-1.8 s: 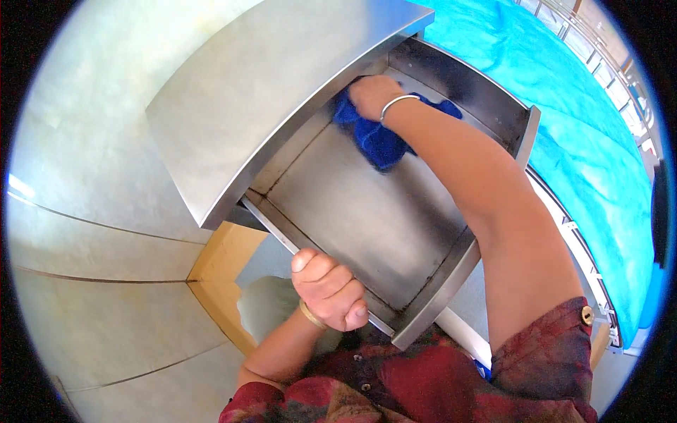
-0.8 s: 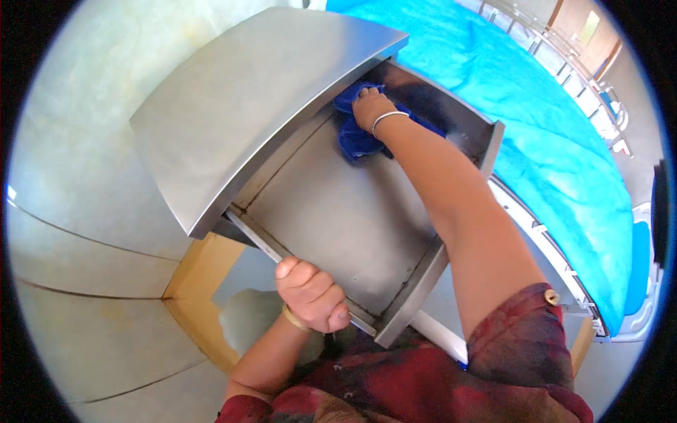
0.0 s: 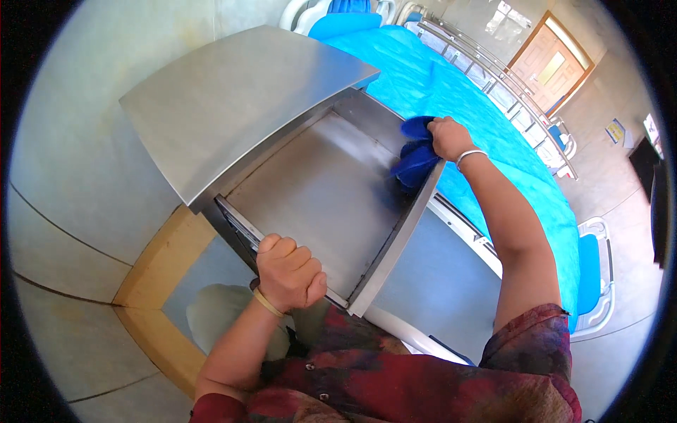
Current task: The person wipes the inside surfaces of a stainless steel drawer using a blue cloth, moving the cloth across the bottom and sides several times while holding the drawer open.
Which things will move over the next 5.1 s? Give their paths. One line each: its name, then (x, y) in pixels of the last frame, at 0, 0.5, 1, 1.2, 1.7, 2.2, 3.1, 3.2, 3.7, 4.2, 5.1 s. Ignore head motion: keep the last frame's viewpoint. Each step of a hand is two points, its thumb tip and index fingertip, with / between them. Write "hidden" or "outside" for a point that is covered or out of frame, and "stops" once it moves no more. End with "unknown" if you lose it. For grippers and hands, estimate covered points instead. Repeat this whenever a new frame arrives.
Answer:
blue cloth: (418, 153) (402, 154) (368, 141) (341, 126) (393, 183) (383, 203) (400, 191) (394, 191) (316, 252) (360, 146) (350, 165)
left hand: (321, 271)/(307, 275) (320, 268)/(301, 274) (318, 276)/(297, 279) (320, 280)/(300, 282) (319, 275)/(298, 279) (319, 273)/(301, 278) (329, 282)/(301, 287) stops
right hand: (435, 138)/(433, 134) (409, 129)/(410, 121) (361, 105)/(357, 90) (346, 132)/(346, 122) (397, 161)/(394, 157) (395, 188)/(398, 189) (419, 182)/(425, 175) (415, 198)/(420, 191) (333, 293)/(330, 284) (390, 147)/(389, 147) (375, 171)/(377, 171)

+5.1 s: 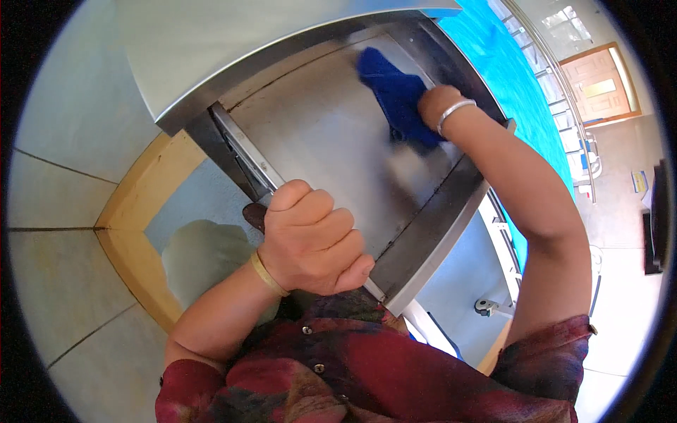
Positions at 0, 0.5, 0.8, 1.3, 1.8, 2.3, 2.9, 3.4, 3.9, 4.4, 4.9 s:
blue cloth: (399, 97) (303, 134) (332, 136) (306, 98) (303, 89) (330, 99) (319, 98) (315, 111) (306, 104) (337, 103) (345, 93)
right hand: (426, 113)/(428, 115) (338, 145)/(331, 138) (351, 109)/(339, 92) (258, 143)/(245, 134) (264, 123)/(252, 115) (303, 97)/(289, 89) (283, 108)/(265, 99) (292, 100)/(272, 93) (262, 130)/(249, 123) (289, 99)/(287, 92) (302, 91)/(298, 85)

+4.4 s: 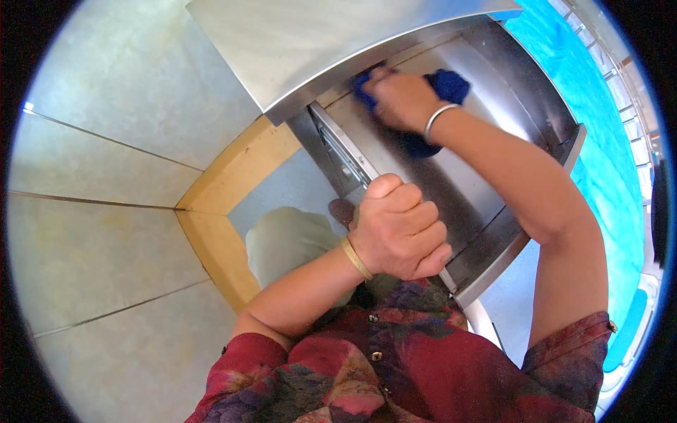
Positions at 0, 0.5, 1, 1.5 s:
blue cloth: (423, 106) (430, 97) (452, 98) (453, 76)
right hand: (379, 101)/(376, 95) (390, 94)/(386, 88) (420, 75)/(416, 69) (421, 65)/(417, 60)

